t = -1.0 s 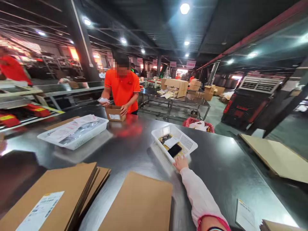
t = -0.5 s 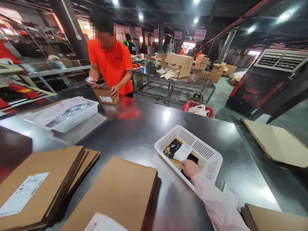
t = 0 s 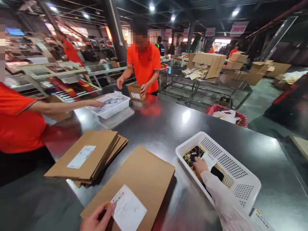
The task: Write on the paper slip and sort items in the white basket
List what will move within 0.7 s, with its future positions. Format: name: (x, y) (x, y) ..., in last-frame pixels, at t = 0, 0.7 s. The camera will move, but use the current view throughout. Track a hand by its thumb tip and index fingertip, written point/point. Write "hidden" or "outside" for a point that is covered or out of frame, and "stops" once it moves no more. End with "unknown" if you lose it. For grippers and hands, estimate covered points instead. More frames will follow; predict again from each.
flat cardboard box with white label: (132, 192) (134, 199)
left hand: (116, 203)/(115, 204) (122, 186)/(127, 182)
right hand: (196, 165)/(195, 168) (201, 144)/(198, 151)

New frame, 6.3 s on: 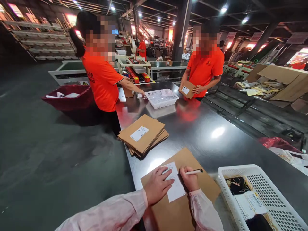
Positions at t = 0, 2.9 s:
flat cardboard box with white label: (180, 191) (172, 175)
left hand: (171, 185)/(174, 181) (252, 222)/(255, 215)
right hand: (181, 166)/(186, 176) (251, 208)/(247, 202)

